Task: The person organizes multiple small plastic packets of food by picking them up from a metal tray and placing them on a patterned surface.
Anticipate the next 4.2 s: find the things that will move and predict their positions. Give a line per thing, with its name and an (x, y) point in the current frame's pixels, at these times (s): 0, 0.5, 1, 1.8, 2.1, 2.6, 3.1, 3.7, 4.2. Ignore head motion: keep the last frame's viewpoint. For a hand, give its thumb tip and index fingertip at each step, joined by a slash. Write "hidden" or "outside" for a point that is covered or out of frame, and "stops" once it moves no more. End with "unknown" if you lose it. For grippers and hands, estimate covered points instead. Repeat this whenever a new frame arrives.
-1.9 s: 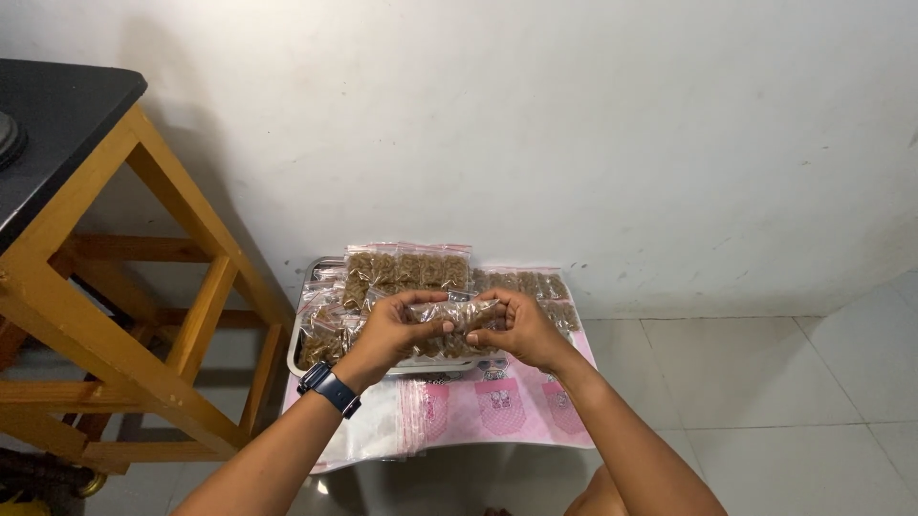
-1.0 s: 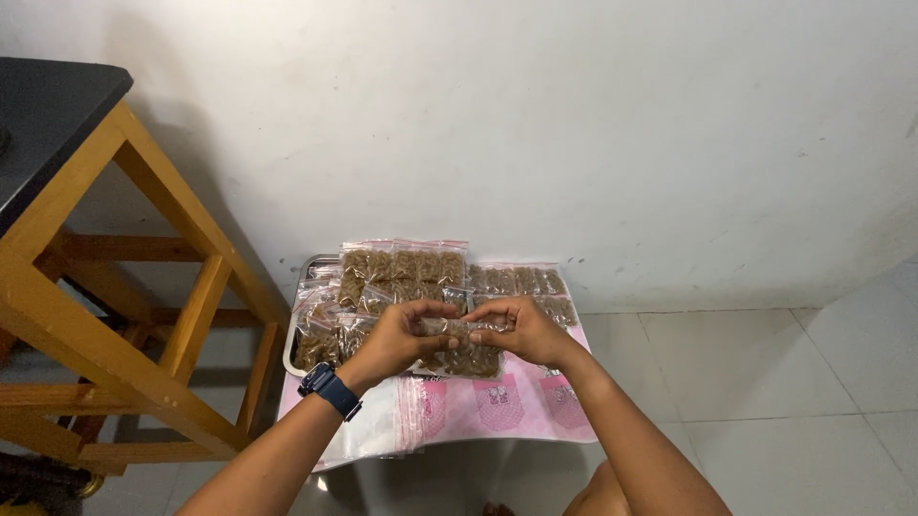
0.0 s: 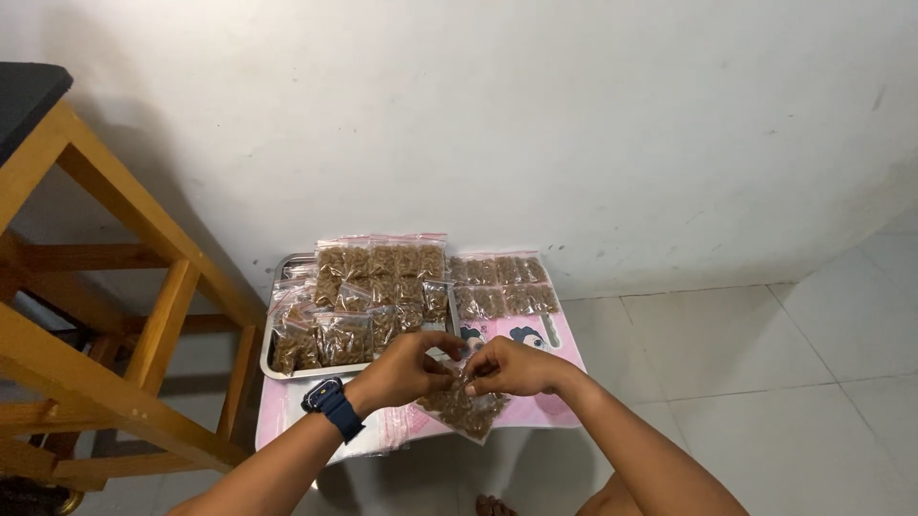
filled clear zip bag of brown food packets: (465, 401) (465, 394) (474, 346) (468, 382) (452, 349) (446, 335) (503, 276) (488, 261) (476, 264)
left hand: (448, 381)/(460, 355) (450, 374)/(464, 343) (434, 343)/(433, 310) (455, 361)/(457, 350) (444, 337)/(443, 325) (438, 327)/(434, 317) (436, 363)/(423, 324) (435, 434)/(448, 380) (447, 414)/(458, 398)
right hand: (472, 393)/(465, 388) (472, 387)/(466, 381) (483, 340)/(479, 333) (475, 362)/(470, 350) (480, 311)/(469, 308) (473, 331)/(471, 321) (517, 277)/(520, 273) (506, 266)/(505, 261) (495, 268)/(496, 260)

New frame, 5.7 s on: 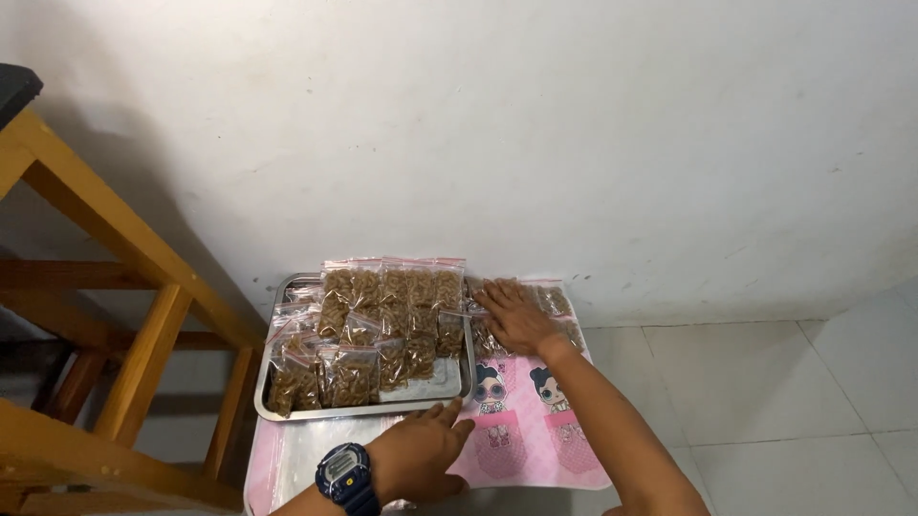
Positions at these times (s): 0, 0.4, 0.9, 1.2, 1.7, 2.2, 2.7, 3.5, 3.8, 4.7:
clear zip bag with red seal: hidden hidden hidden hidden (352, 466) (433, 402) (439, 375) (434, 318) stops
left hand: (455, 485)/(469, 421) (441, 418)/(449, 361) (407, 383)/(428, 330) (406, 388)/(426, 335) (403, 379)/(425, 325) (413, 440)/(418, 385) (405, 371)/(406, 361) (430, 338)/(422, 322) (426, 328)/(413, 333) (442, 346)/(437, 325)
right hand: (482, 318)/(476, 291) (480, 319)/(483, 277) (405, 436)/(404, 426) (357, 480)/(360, 473) (367, 454)/(367, 455) (429, 388)/(425, 398) (470, 356)/(464, 335) (480, 306)/(475, 300) (484, 299)/(480, 295) (492, 320)/(481, 284)

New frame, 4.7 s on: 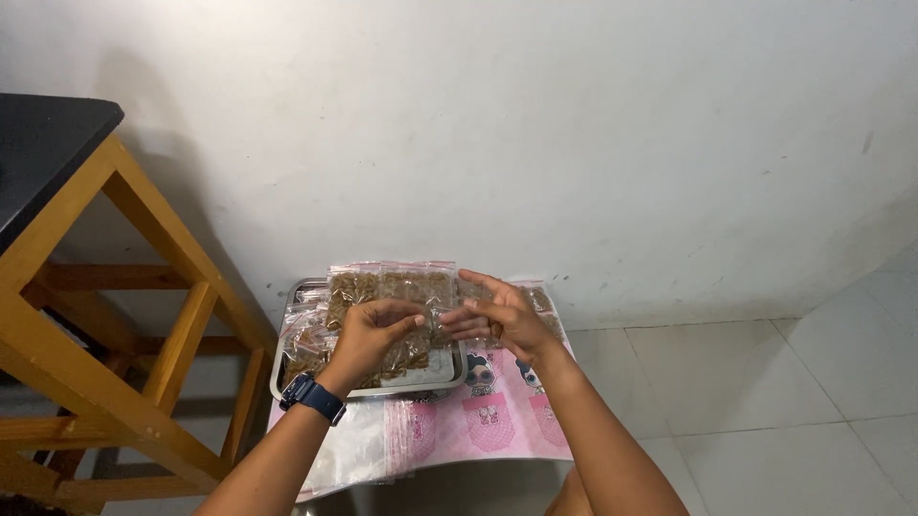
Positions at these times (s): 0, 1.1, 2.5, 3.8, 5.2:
clear zip bag with red seal: (420, 304) (421, 305) (420, 307) (354, 321) (374, 314)
left hand: (427, 324)/(423, 309) (394, 304)/(406, 299) (405, 313)/(412, 298) (314, 302)/(328, 293) (328, 305)/(342, 295)
right hand: (468, 300)/(461, 274) (454, 324)/(463, 267) (446, 317)/(448, 319) (360, 368)/(346, 352) (446, 317)/(452, 302)

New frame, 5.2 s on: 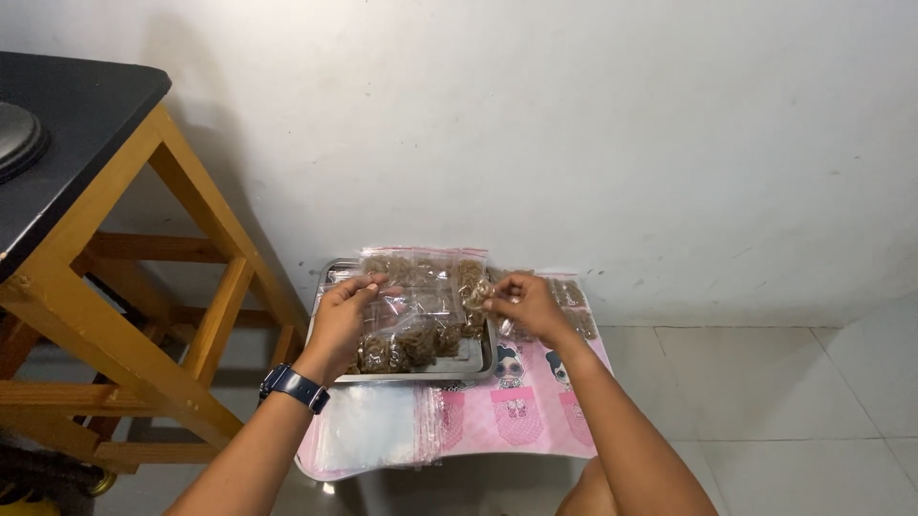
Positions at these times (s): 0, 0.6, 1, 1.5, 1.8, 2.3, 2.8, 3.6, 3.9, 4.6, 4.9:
clear zip bag with red seal: (413, 298) (426, 300) (430, 299) (431, 304) (426, 297) (433, 312) (438, 311) (447, 321) (446, 321) (450, 310) (448, 308)
small packet of brown food: (475, 294) (473, 294) (486, 288) (464, 307) (474, 306) (451, 321) (443, 331) (442, 341) (442, 342) (439, 339) (439, 331)
left hand: (370, 287)/(383, 277) (396, 297)/(409, 287) (397, 296)/(408, 286) (403, 300)/(415, 291) (396, 294)/(410, 286) (414, 300)/(424, 294) (433, 312)/(436, 300) (450, 327)/(453, 329) (442, 327)/(448, 322) (448, 338)/(444, 335) (445, 329)/(443, 322)
right hand: (483, 306)/(489, 291) (482, 308)/(487, 286) (497, 296)/(499, 276) (476, 308)/(472, 295) (485, 305)/(481, 290) (458, 301)/(456, 299) (455, 328)/(448, 309) (471, 334)/(452, 322) (471, 334)/(447, 321) (472, 327)/(454, 317) (466, 319)/(454, 301)

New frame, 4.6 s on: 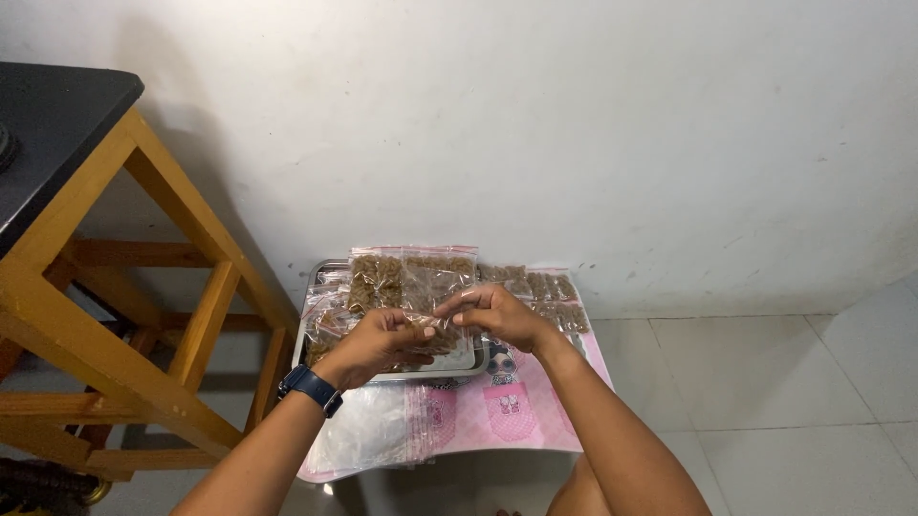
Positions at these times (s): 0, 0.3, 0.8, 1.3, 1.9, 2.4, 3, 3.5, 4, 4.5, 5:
clear zip bag with red seal: (435, 307) (433, 304) (425, 293) (415, 283) (410, 284) (412, 284) (420, 289) (430, 303) (433, 309) (436, 315) (440, 316)
small packet of brown food: (425, 335) (425, 327) (418, 315) (414, 295) (415, 299) (417, 300) (415, 303) (429, 323) (434, 338) (436, 342) (439, 345)
small packet of brown food: hidden hidden hidden hidden hidden hidden (475, 301) (499, 295) (478, 298) (465, 305) (460, 318)
left hand: (433, 334)/(429, 331) (430, 326)/(429, 319) (423, 314)/(419, 304) (411, 303)/(402, 286) (405, 301)/(401, 290) (412, 304)/(411, 290) (412, 308)/(410, 284) (425, 329)/(428, 301) (436, 337)/(437, 310) (434, 342)/(438, 321) (442, 345)/(444, 326)
right hand: (458, 323)/(440, 313) (451, 314)/(439, 297) (450, 309)/(446, 288) (454, 302)/(453, 301) (414, 358)/(411, 344) (423, 365)/(419, 351) (466, 323)/(470, 299) (493, 294)/(498, 274) (496, 274)/(484, 279) (480, 308)/(473, 288) (480, 315)/(475, 290)

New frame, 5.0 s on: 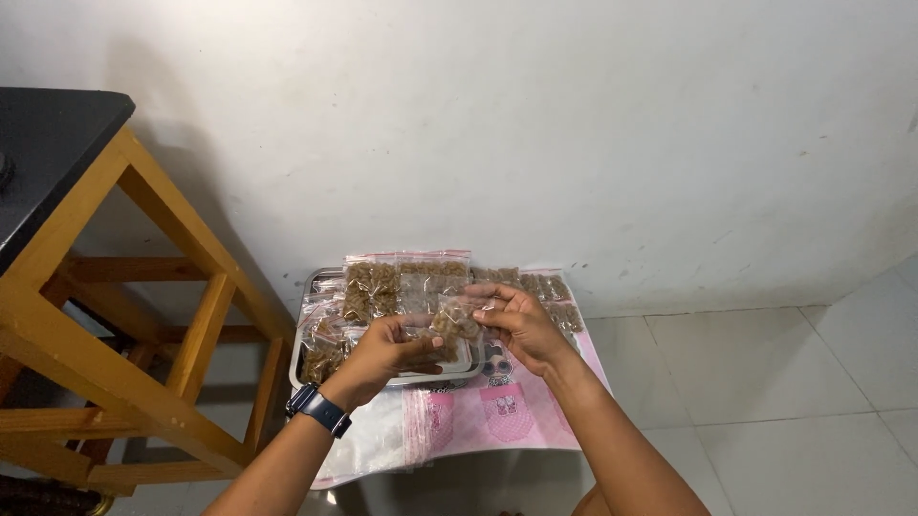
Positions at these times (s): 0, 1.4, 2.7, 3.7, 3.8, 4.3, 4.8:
small packet of brown food: (435, 345) (423, 328) (431, 338) (433, 344) stops
small packet of brown food: (455, 318) (446, 310) (437, 320) stops
left hand: (437, 345)/(439, 327) (430, 327)/(426, 315) (447, 334)/(440, 336) (449, 334)/(443, 337) (447, 331)/(442, 339) stops

